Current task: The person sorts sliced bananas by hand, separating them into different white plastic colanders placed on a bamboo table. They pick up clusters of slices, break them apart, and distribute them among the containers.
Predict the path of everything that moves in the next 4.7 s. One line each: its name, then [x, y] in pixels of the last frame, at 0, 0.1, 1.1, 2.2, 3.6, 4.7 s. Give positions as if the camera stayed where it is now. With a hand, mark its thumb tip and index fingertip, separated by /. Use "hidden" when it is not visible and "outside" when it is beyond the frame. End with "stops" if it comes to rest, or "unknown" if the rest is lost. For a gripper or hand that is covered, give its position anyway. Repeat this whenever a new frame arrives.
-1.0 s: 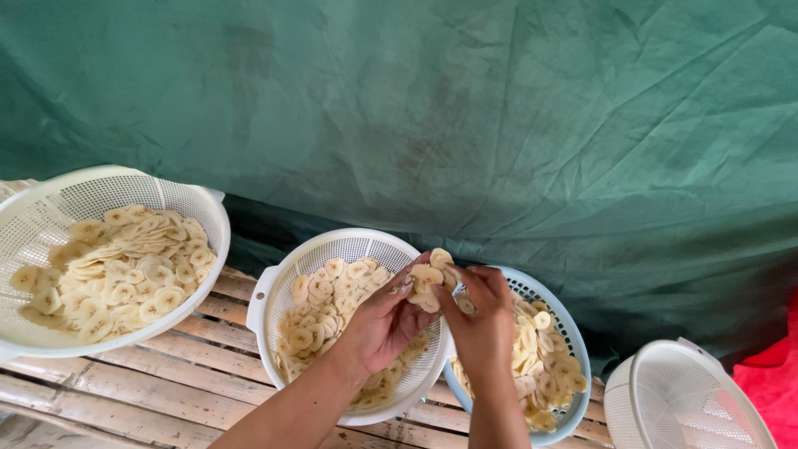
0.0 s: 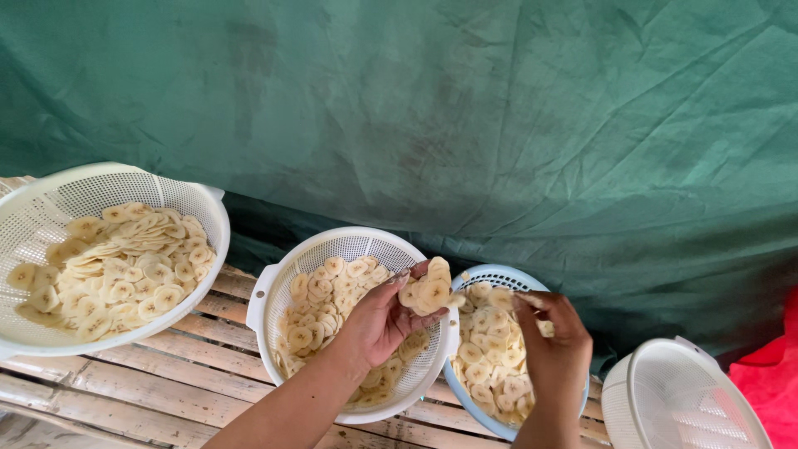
left hand: [400, 274]/[431, 268] [401, 274]/[431, 267] [421, 292]/[431, 269] [436, 308]/[435, 276] stops
right hand: [515, 303]/[520, 294] [531, 301]/[536, 294] [495, 296]/[496, 284] [540, 299]/[547, 291] [469, 314]/[466, 301] [449, 317]/[458, 297]

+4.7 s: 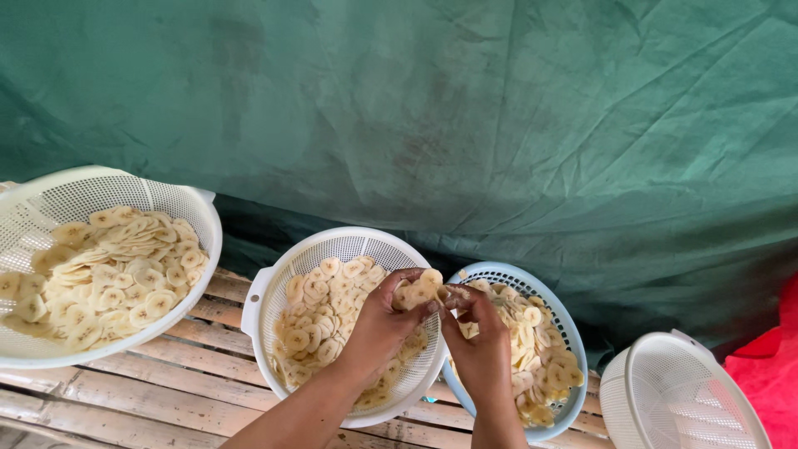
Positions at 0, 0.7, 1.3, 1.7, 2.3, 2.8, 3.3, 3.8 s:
cluster of banana slices: [418, 291] [419, 289] [422, 298] [421, 307] [423, 306] [427, 311] [423, 307] [418, 299]
left hand: [434, 305]/[430, 279] [430, 302]/[426, 277] [430, 301]/[438, 288] [428, 308]/[437, 295] [428, 312]/[438, 291] [425, 306]/[438, 296] [411, 300]/[434, 287] [414, 310]/[425, 273]
right hand: [444, 316]/[453, 295] [539, 291]/[544, 279] [521, 305]/[523, 302] [450, 306]/[455, 291] [509, 308]/[515, 299] [470, 304]/[471, 296] [479, 306]/[482, 298] [448, 318]/[454, 298]

